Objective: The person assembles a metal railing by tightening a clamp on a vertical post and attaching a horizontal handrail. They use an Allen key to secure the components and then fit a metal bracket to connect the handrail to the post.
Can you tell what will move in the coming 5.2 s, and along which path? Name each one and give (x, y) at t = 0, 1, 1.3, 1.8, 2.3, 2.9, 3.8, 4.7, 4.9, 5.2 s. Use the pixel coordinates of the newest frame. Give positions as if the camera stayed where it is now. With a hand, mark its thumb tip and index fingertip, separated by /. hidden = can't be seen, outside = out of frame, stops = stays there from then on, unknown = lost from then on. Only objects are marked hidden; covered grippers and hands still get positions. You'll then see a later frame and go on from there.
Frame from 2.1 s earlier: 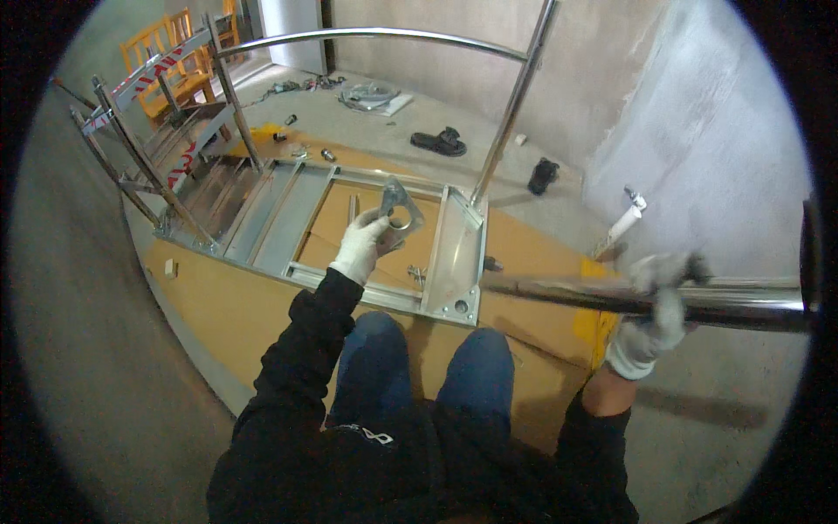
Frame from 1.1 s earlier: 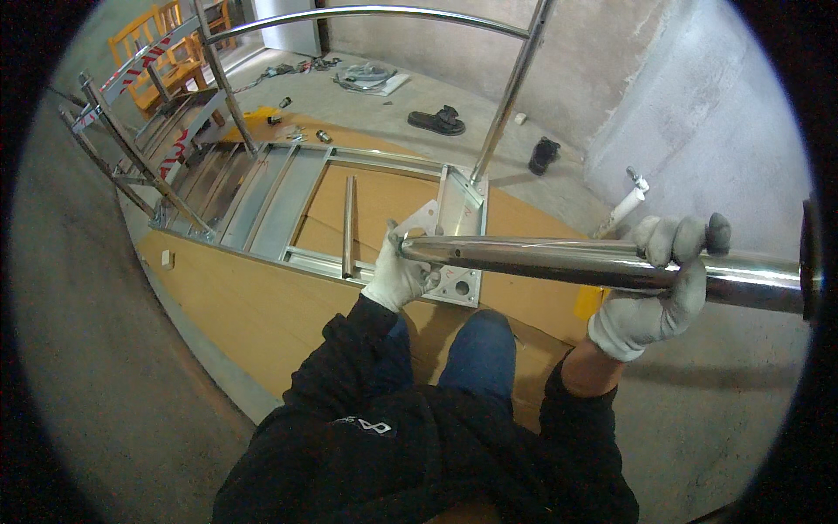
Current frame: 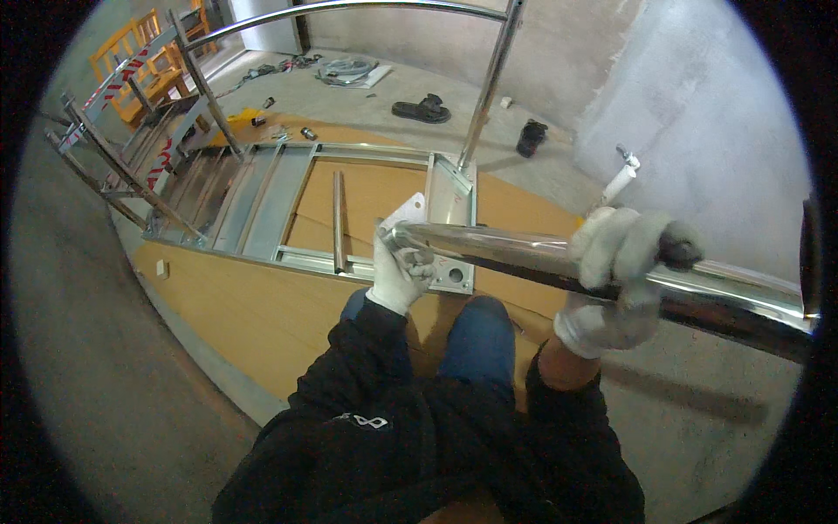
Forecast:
long stainless steel tube post: (583, 265) (529, 248) (510, 225) (465, 225) (436, 216) (373, 185) (309, 254) (411, 215) (439, 223) (438, 200)
triangular metal flange bracket: (405, 225) (462, 238) (429, 225) (452, 222) (488, 226) (495, 244) (499, 238) (381, 204) (345, 202) (341, 178)
left hand: (374, 223)/(413, 236) (443, 225)/(472, 225) (419, 219)/(445, 221) (442, 216)/(461, 218) (468, 219)/(495, 219) (489, 240)/(492, 234) (486, 273)/(480, 225) (377, 224)/(380, 209) (332, 216)/(340, 203) (317, 195)/(337, 175)
right hand: (645, 311)/(658, 262) (471, 262)/(482, 215) (498, 240)/(518, 195) (546, 235)/(559, 193) (503, 252)/(521, 195) (546, 219)/(536, 188) (513, 253)/(509, 225) (556, 255)/(562, 240) (658, 275)/(654, 258) (633, 252)/(622, 218)

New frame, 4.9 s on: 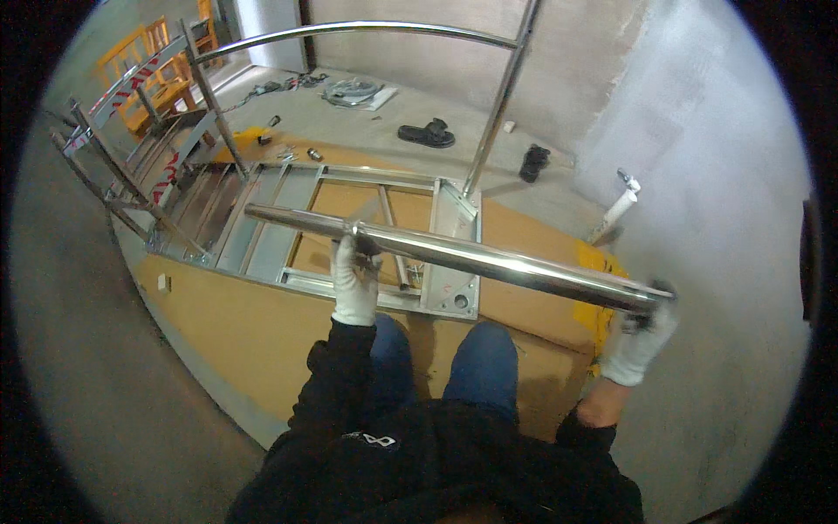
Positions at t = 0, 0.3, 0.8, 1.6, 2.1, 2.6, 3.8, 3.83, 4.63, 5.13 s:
long stainless steel tube post: (452, 253) (453, 231) (501, 245) (664, 275) (489, 240) (478, 250) (434, 261) (433, 261) (422, 302) (413, 306)
triangular metal flange bracket: (357, 229) (355, 205) (326, 207) (325, 203) (346, 181) (379, 201) (388, 238) (381, 239) (366, 248) (363, 250)
left hand: (345, 243)/(352, 230) (332, 223)/(350, 202) (310, 213)/(296, 208) (302, 213)/(303, 201) (339, 199)/(348, 206) (351, 210)/(383, 194) (370, 254)/(384, 213) (372, 252)/(384, 211) (365, 240)/(385, 214) (355, 251)/(381, 219)
right hand: (661, 298)/(656, 282) (638, 279)/(627, 246) (693, 303)/(694, 273) (673, 266)/(682, 239) (496, 268)/(505, 238) (489, 273)/(495, 246) (452, 293)/(462, 270) (452, 293)/(462, 269) (427, 352)/(413, 321) (416, 349)/(405, 315)

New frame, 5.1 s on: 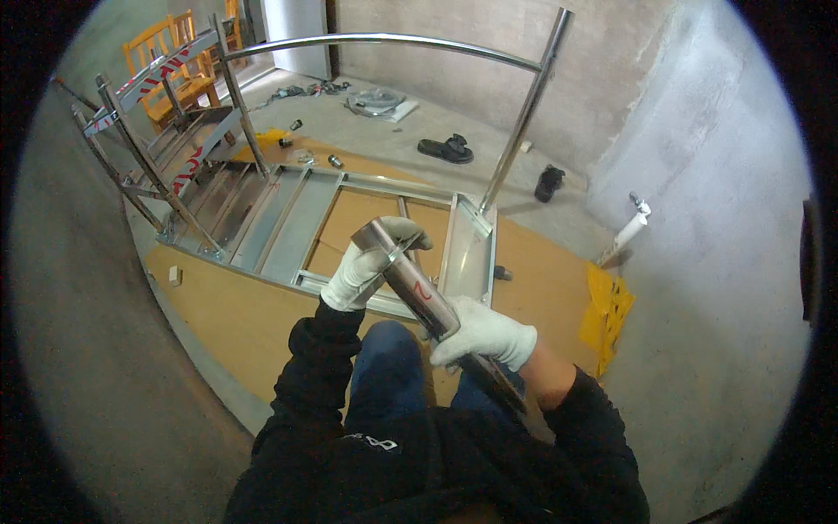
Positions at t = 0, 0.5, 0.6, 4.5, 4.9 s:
long stainless steel tube post: (435, 314) (448, 301) (450, 301) hidden hidden
triangular metal flange bracket: (392, 257) (398, 236) (400, 236) (388, 238) (399, 249)
left hand: (385, 257)/(409, 229) (348, 257)/(362, 197) (368, 271)/(353, 217) (357, 237)/(376, 232) (380, 242)/(383, 242)
right hand: (435, 356)/(426, 323) (442, 344)/(431, 320) (442, 339)/(432, 316) unknown

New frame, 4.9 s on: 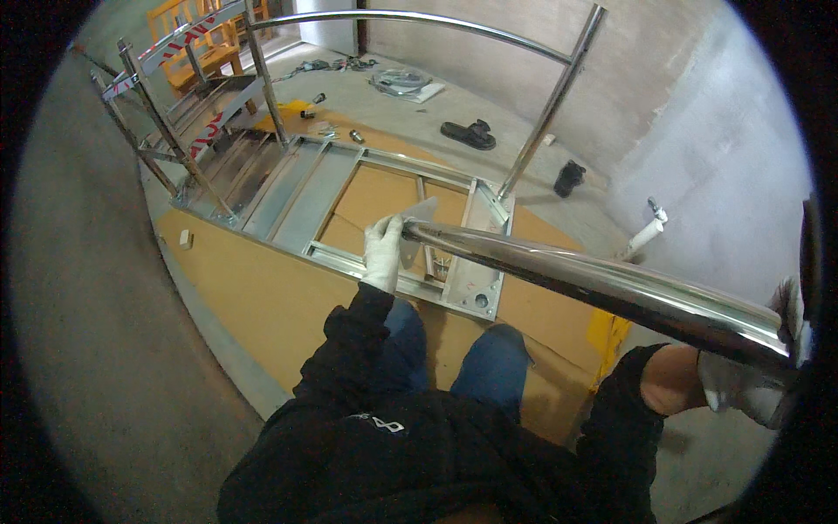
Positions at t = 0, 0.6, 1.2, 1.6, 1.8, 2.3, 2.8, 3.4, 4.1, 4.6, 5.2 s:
long stainless steel tube post: hidden (586, 174) (526, 194) (559, 154) (529, 134) (520, 189) (517, 230) (539, 227) (596, 184) (613, 190) (596, 174)
triangular metal flange bracket: (415, 227) (499, 231) (576, 143) (526, 90) (500, 67) (496, 157) (474, 216) (431, 215) (427, 231) (446, 239) (454, 254)
left hand: (397, 218)/(400, 218) (477, 209)/(485, 205) (579, 65)/(608, 85) outside (453, 11)/(486, 22) (434, 88)/(479, 103) (415, 194)/(460, 171) (402, 206)/(422, 199) (407, 226)/(444, 229) (434, 244)/(430, 228) (435, 253)/(436, 238)

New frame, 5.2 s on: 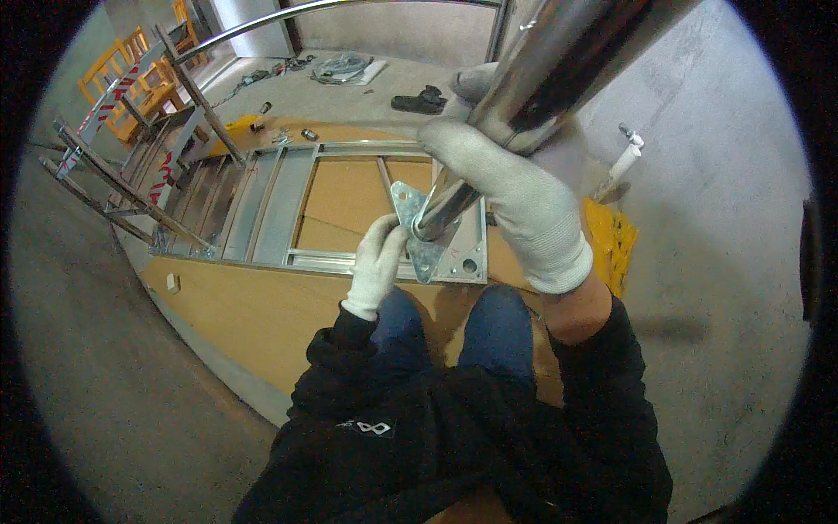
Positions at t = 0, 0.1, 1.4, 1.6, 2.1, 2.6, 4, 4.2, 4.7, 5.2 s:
long stainless steel tube post: (524, 111) (536, 103) (544, 156) (545, 162) (555, 168) (556, 178) (513, 222) stops
triangular metal flange bracket: (422, 229) (423, 226) (470, 260) (470, 258) (466, 265) (474, 268) (473, 275) stops
left hand: (401, 234)/(400, 217) (402, 241)/(391, 208) (412, 258)/(403, 243) (414, 265)/(408, 252) (436, 281)/(429, 272) (470, 287)/(462, 258) (461, 280)/(459, 269) (459, 279)/(452, 279) (456, 280)/(449, 280) (461, 275)/(454, 274)
right hand: (437, 122)/(456, 116) (449, 116)/(464, 97) (492, 191)/(511, 183) (491, 201)/(512, 194) (496, 203)/(514, 201) (494, 221)/(503, 208) (485, 274)/(479, 260) (483, 277)/(480, 260) (488, 256)/(495, 246) (483, 260)/(494, 265)

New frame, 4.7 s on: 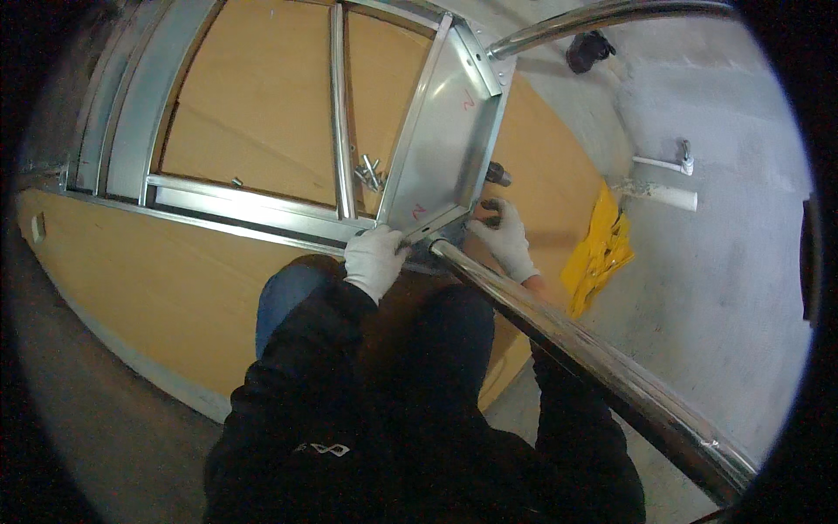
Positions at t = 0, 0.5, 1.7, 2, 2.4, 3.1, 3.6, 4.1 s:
left hand: (409, 250)/(398, 243) (420, 247)/(408, 240) (441, 227)/(426, 227) (441, 228)/(424, 229) (440, 226)/(425, 224) (439, 227)/(424, 226) (442, 220)/(426, 220) (431, 237)/(418, 231)
right hand: (466, 228)/(479, 210) (457, 226)/(466, 229) (455, 217)/(463, 225) (448, 221)/(459, 224) (444, 225)/(460, 216) (446, 226)/(463, 218) (465, 210)/(465, 219) (465, 210)/(467, 220)

